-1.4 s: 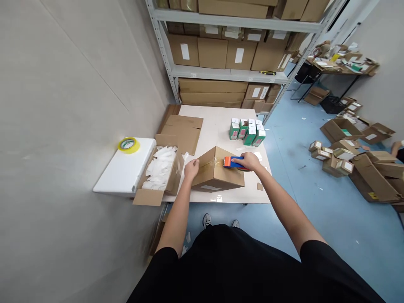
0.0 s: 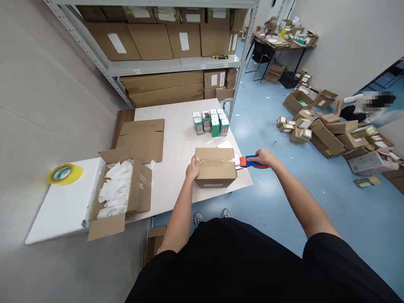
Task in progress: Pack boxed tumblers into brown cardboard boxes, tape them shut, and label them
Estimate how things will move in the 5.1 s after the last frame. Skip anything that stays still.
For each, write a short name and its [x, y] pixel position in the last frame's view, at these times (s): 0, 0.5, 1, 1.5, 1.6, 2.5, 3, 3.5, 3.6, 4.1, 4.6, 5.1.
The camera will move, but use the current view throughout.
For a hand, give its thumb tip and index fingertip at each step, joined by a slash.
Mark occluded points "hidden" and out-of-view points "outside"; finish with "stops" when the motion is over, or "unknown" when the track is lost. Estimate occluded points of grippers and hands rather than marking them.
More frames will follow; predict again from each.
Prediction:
brown cardboard box: [215, 167] [200, 167] [185, 172] [186, 174] [190, 175] [219, 175] [218, 175] [213, 174] [209, 173] [188, 176] [184, 178] [194, 173]
orange and blue tape dispenser: [251, 162] [226, 164] [180, 165] [175, 169] [180, 170] [234, 169] [260, 169] [250, 170] [246, 168] [185, 169] [169, 173] [204, 161]
left hand: [198, 158]/[195, 155] [177, 160]/[178, 159] [169, 158]/[166, 157] [166, 165]/[165, 164] [170, 166]/[169, 166] [196, 172]/[195, 172] [196, 172]/[196, 172] [188, 173]/[189, 172] [183, 173]/[185, 173] [169, 164]/[171, 163] [160, 172]/[165, 171] [175, 165]/[177, 165]
right hand: [246, 160]/[256, 162] [223, 160]/[232, 164] [178, 162]/[190, 162] [176, 166]/[185, 165] [179, 167]/[189, 165] [233, 169]/[240, 166] [258, 168]/[266, 168] [248, 168]/[257, 169] [243, 166]/[253, 167] [185, 164]/[197, 162] [166, 172]/[177, 162] [201, 158]/[211, 154]

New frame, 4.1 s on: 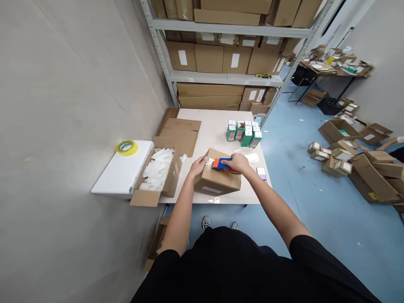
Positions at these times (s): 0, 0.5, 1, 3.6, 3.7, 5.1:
brown cardboard box: [218, 173] [213, 175] [223, 172] [224, 159] [221, 159] [217, 156]
orange and blue tape dispenser: [223, 165] [209, 165] [238, 162] hidden [255, 188] [255, 188]
left hand: [205, 158]/[205, 158] [196, 164]/[198, 164] [209, 161]/[209, 162] [210, 163]/[203, 150] [211, 168]/[204, 156] [249, 155]/[247, 155]
right hand: [222, 161]/[231, 163] [204, 164]/[213, 158] [235, 160]/[244, 159] unknown

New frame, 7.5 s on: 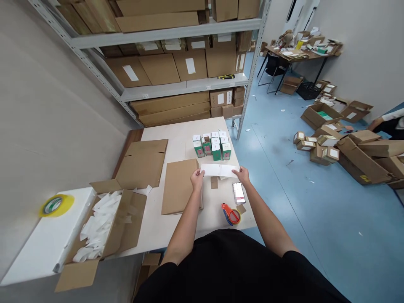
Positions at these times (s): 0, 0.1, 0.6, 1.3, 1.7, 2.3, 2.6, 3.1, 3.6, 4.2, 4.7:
white adhesive label: [210, 170] [212, 171] [204, 176] [189, 173] [194, 174] [183, 180] [179, 180] [178, 180] [189, 187] [195, 185] [186, 186]
folded strip of white labels: [229, 171] [230, 172] [218, 176] [225, 174] stops
left hand: [206, 170]/[204, 170] [206, 171]/[203, 171] [199, 175]/[198, 173] [181, 177]/[179, 176] [192, 182]/[192, 183] [183, 188]/[184, 190] [180, 188]/[181, 190] [180, 189]/[180, 189] [189, 189]/[190, 186] [193, 189]/[196, 187] [182, 189]/[186, 187]

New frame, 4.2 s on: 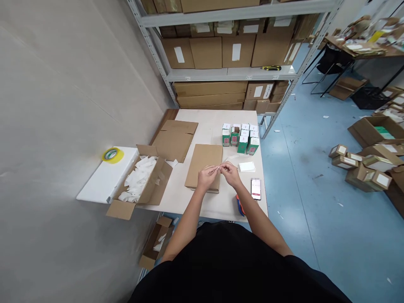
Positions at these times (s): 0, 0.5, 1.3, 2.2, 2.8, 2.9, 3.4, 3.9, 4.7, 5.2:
white adhesive label: [220, 166] [212, 164] [191, 172] [153, 178] [76, 271] [68, 285] outside outside [132, 199] [185, 163]
label backing paper: hidden hidden [198, 164] [199, 168] [111, 242] [107, 252] [124, 263] hidden hidden hidden
left hand: [218, 169]/[220, 168] [209, 166]/[211, 166] [189, 172]/[195, 172] [150, 181]/[155, 183] [59, 289]/[72, 282] outside/[65, 296] outside outside [147, 210]/[123, 202] [181, 174]/[176, 175]
right hand: [219, 167]/[219, 170] [212, 170]/[213, 172] [195, 177]/[197, 179] [201, 166]/[205, 169] [111, 243]/[117, 238] [108, 251]/[113, 246] [123, 259]/[123, 257] unknown

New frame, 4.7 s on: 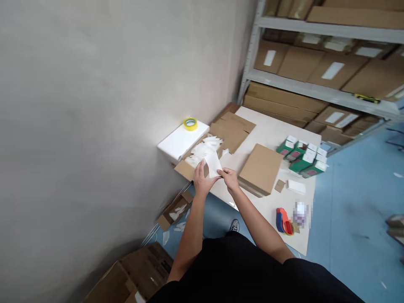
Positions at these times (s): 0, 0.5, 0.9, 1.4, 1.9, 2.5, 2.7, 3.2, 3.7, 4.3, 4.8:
brown cardboard box: [260, 170] [260, 170] [260, 170] [260, 170] [260, 170] [260, 170] [260, 170] [253, 160] [244, 155] [256, 157] [262, 149]
white adhesive label: [213, 163] [262, 154] [267, 157] [263, 161] [262, 161] [262, 162] [262, 162] [252, 154] [235, 143] hidden hidden
left hand: [219, 177]/[204, 162] [257, 161]/[249, 160] [259, 160]/[256, 160] [256, 163]/[256, 165] [256, 163]/[257, 165] [258, 165]/[263, 161] [262, 168]/[263, 162] [253, 158]/[251, 153] [238, 157]/[236, 147] [247, 158]/[244, 146] [255, 159]/[246, 142]
right hand: [218, 169]/[218, 173] [265, 161]/[261, 163] [265, 161]/[266, 166] [265, 167]/[269, 169] [265, 168]/[267, 169] [263, 169]/[268, 171] [264, 168]/[275, 172] [263, 163]/[270, 162] [253, 162]/[261, 161] [265, 164]/[271, 158] [279, 163]/[282, 152]

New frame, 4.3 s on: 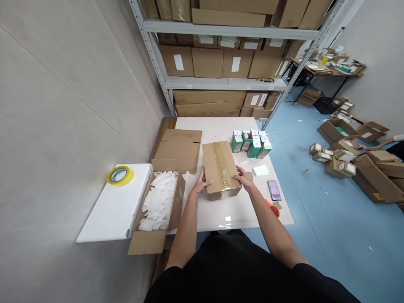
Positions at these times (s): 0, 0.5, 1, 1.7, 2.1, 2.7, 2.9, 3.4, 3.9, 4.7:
brown cardboard box: [221, 169] [222, 163] [199, 197] outside outside outside outside outside outside hidden
left hand: [214, 180]/[204, 166] [223, 184]/[204, 167] [224, 244]/[183, 231] unknown
right hand: [233, 176]/[234, 165] [244, 172]/[240, 159] [238, 203]/[223, 186] outside outside unknown

